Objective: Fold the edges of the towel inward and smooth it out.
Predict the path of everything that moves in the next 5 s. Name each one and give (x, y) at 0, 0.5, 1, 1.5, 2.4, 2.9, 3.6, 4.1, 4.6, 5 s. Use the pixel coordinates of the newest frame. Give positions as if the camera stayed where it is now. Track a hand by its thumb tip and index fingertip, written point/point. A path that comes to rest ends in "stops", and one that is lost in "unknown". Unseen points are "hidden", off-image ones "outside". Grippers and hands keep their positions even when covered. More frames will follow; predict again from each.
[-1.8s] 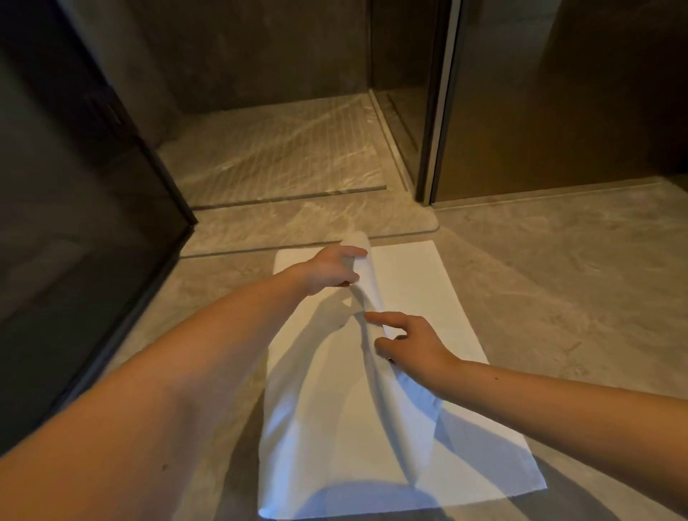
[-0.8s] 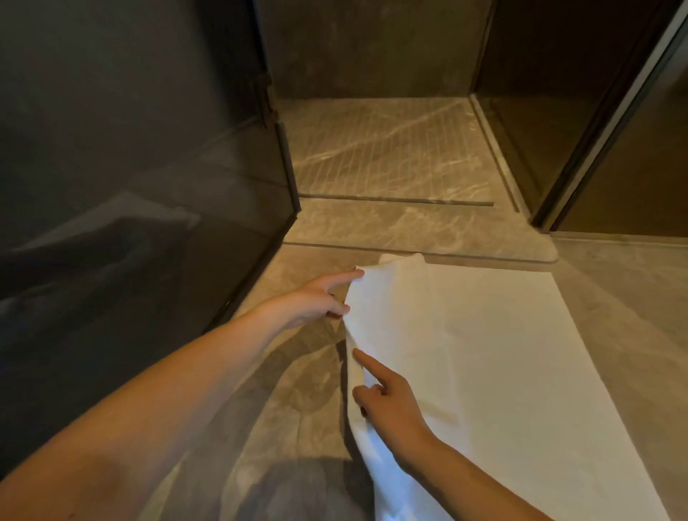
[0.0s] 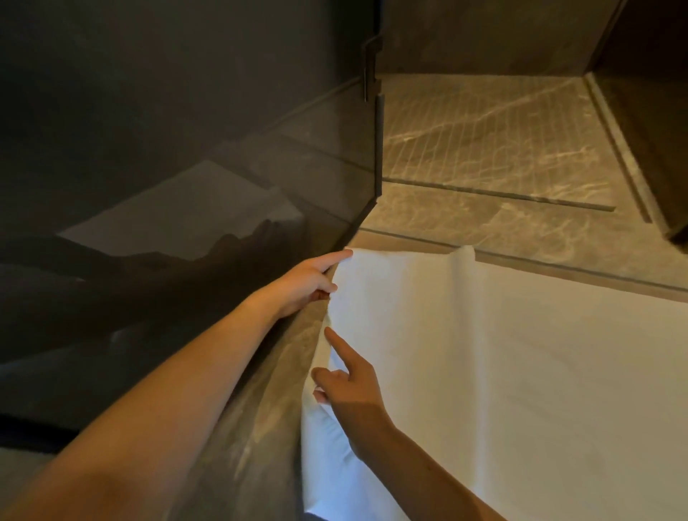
white towel: (489, 387) (466, 380) (474, 384) (493, 408) (523, 412) (540, 415) (510, 372) (497, 358) (504, 375) (506, 377)
left hand: (338, 289)/(356, 256) (319, 308)/(332, 273) (340, 289)/(342, 261) (502, 395)/(506, 352) (570, 432)/(572, 383) (579, 434)/(581, 387) (415, 301)/(407, 273) (371, 270)/(366, 252) (378, 330)/(387, 321) (390, 302)/(375, 290)
right hand: (310, 365)/(321, 328) (309, 373)/(317, 348) (336, 362)/(340, 338) (541, 388)/(547, 357) (615, 420)/(618, 385) (635, 425)/(636, 389) (439, 305)/(440, 279) (425, 304)/(425, 281) (435, 306)/(434, 276) (431, 308)/(426, 288)

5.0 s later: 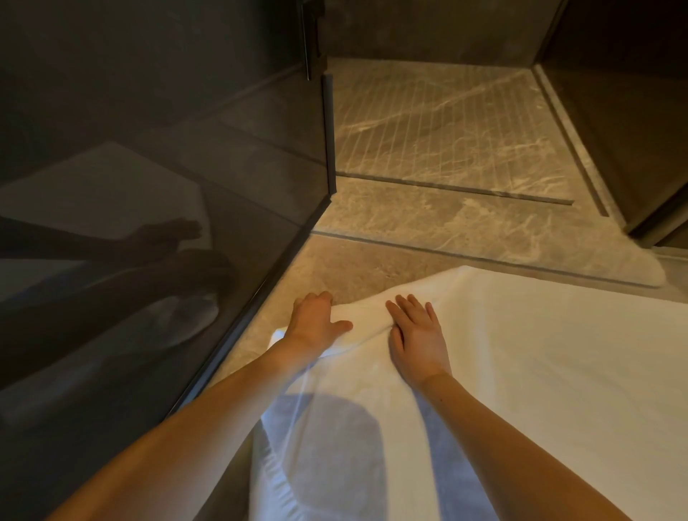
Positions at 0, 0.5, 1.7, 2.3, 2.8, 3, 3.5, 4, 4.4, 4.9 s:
white towel: (484, 403) (483, 394) (481, 373) (501, 405) (506, 432) (509, 430) (517, 443) stops
left hand: (350, 320)/(333, 305) (320, 243)/(320, 236) (338, 283)/(332, 257) (363, 333)/(355, 302) (331, 376)/(325, 340) (298, 378)/(291, 339) (353, 444)/(350, 394) (360, 483)/(355, 428) (316, 492)/(308, 435) (283, 499)/(276, 439)
right hand: (396, 323)/(390, 300) (416, 319)/(422, 289) (426, 295)/(433, 270) (401, 321)/(406, 295) (419, 375)/(424, 340) (469, 388)/(474, 352) (415, 425)/(421, 382) (392, 477)/(397, 427) (482, 500)/(483, 445) (491, 506)/(497, 450)

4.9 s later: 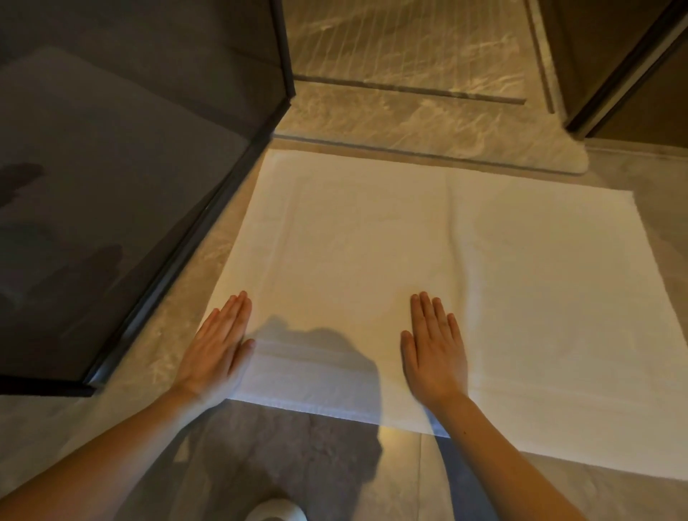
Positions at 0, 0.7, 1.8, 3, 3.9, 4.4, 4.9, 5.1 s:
left hand: (253, 335)/(245, 298) (430, 225)/(434, 193) (415, 228)/(417, 200) (413, 228)/(409, 199) (427, 243)/(429, 217) (429, 309)/(434, 278) (383, 257)/(381, 227) (382, 258)/(381, 228)
right hand: (410, 330)/(420, 296) (444, 262)/(458, 233) (540, 263)/(554, 241) (532, 226)/(541, 205) (489, 260)/(492, 239) (450, 284)/(457, 260) (422, 272)/(431, 245) (417, 274)/(425, 247)

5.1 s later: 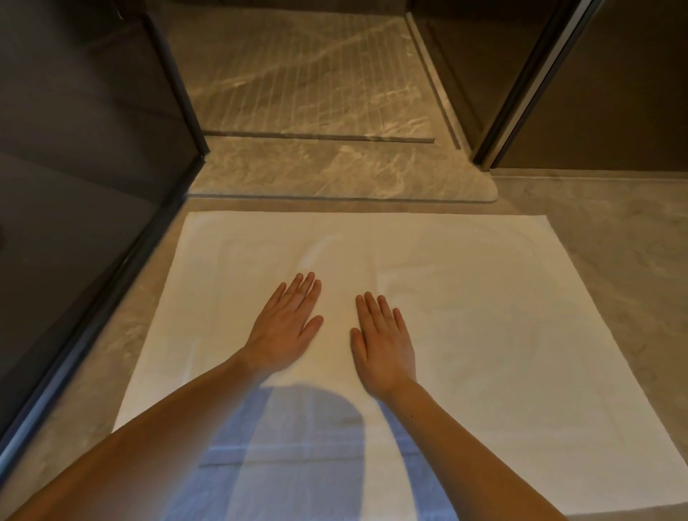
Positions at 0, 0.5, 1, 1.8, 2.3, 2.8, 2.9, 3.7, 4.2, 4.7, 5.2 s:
left hand: (319, 314)/(315, 281) (318, 311)/(316, 276) (332, 346)/(332, 307) (348, 413)/(352, 367) (384, 413)/(385, 369) (463, 400)/(468, 357) (462, 402)/(468, 359) (434, 341)/(431, 301) (432, 340)/(424, 303) (432, 328)/(427, 288) (426, 319)/(416, 281)
right hand: (358, 326)/(363, 294) (390, 326)/(397, 295) (429, 344)/(439, 312) (514, 408)/(518, 370) (507, 403)/(512, 366) (513, 399)/(517, 364) (543, 405)/(548, 370) (521, 365)/(529, 334) (526, 346)/(529, 317) (572, 354)/(579, 327) (487, 315)/(491, 288)

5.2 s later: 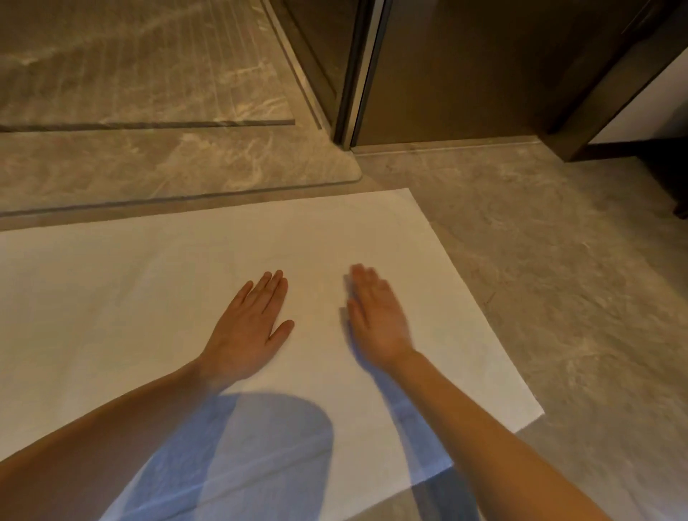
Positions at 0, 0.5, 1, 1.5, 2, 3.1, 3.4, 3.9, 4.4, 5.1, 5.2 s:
left hand: (291, 318)/(281, 278) (289, 318)/(281, 275) (291, 318)/(284, 275) (293, 306)/(286, 266) (278, 294)/(264, 259) (281, 297)/(267, 262) (300, 259)/(295, 229) (305, 253)/(302, 223) (305, 252)/(302, 222) (303, 253)/(301, 225) (300, 254)/(301, 229)
right hand: (353, 300)/(357, 270) (382, 279)/(386, 252) (398, 284)/(404, 257) (421, 284)/(429, 260) (284, 278)/(278, 251) (383, 227)/(387, 208) (381, 228)/(387, 208) (380, 227)/(385, 207) (385, 215)/(389, 197) (320, 286)/(319, 260) (313, 293)/(312, 264)

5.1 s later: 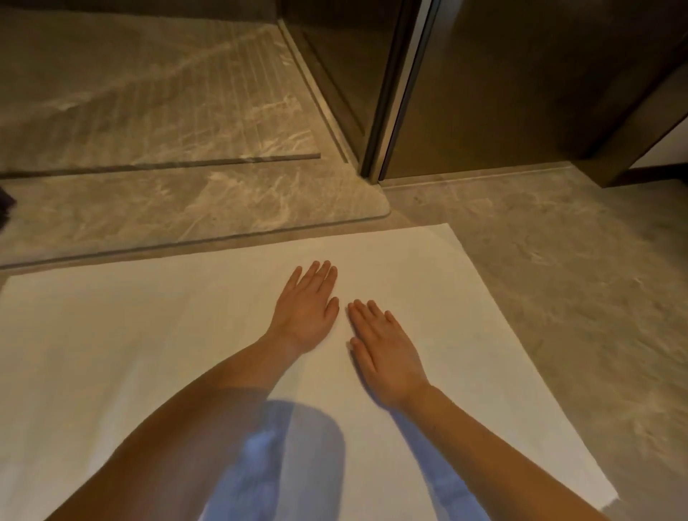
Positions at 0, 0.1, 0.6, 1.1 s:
left hand: (335, 297)/(332, 267) (333, 300)/(333, 272) (245, 445)/(248, 396) (255, 460)/(259, 407)
right hand: (355, 336)/(352, 306) (348, 344)/(346, 310) (304, 409)/(300, 365) (313, 422)/(307, 378)

